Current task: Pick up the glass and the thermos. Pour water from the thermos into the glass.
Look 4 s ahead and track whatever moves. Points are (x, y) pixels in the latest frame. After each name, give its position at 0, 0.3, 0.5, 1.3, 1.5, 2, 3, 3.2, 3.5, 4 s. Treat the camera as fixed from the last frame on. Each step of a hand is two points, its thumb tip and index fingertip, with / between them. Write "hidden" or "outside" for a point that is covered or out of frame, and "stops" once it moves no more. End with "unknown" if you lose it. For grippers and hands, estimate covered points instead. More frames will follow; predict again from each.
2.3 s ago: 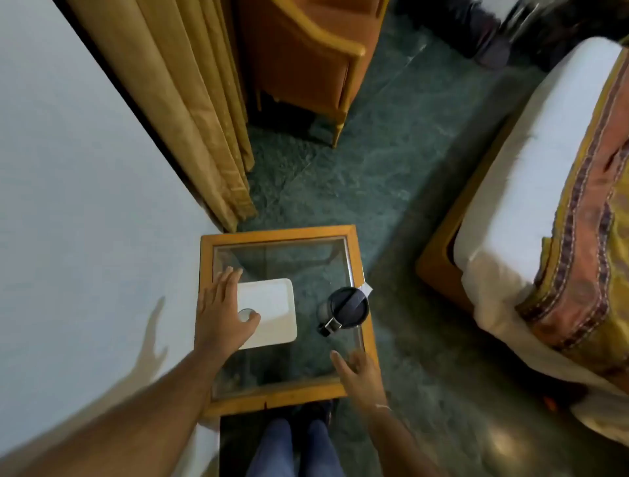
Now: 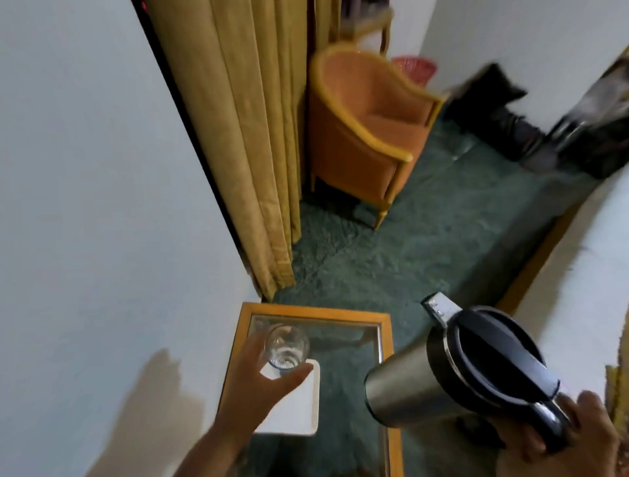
clear drinking glass: (286, 350) (294, 333) (317, 302) hidden hidden hidden hidden hidden hidden hidden
steel thermos with black lid: hidden (560, 333) outside hidden hidden hidden hidden hidden hidden hidden
left hand: (315, 368)/(289, 325) (340, 356)/(306, 281) (386, 327)/(336, 233) unknown

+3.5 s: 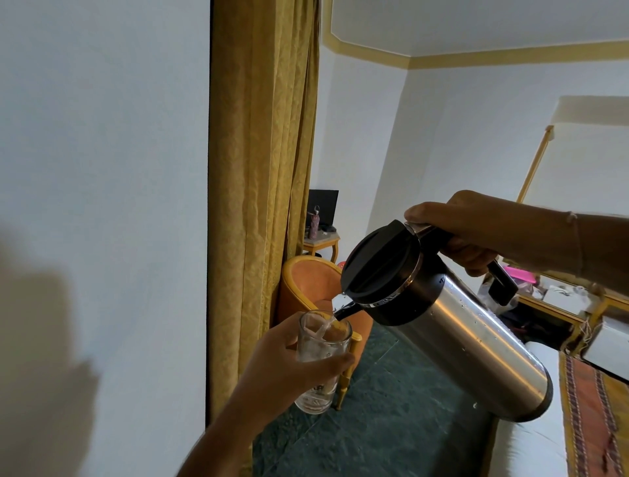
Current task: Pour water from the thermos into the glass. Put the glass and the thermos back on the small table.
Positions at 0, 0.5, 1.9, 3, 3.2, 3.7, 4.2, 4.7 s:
clear drinking glass: (321, 362) (330, 365) (339, 365) outside outside outside outside outside
steel thermos with black lid: (444, 321) (455, 325) (446, 341) outside outside outside outside outside
left hand: (349, 353)/(336, 327) (355, 360)/(342, 332) (365, 363)/(350, 333) outside outside outside outside outside
right hand: (404, 218)/(457, 243) (417, 223)/(470, 245) (471, 206)/(516, 271) outside outside outside outside outside

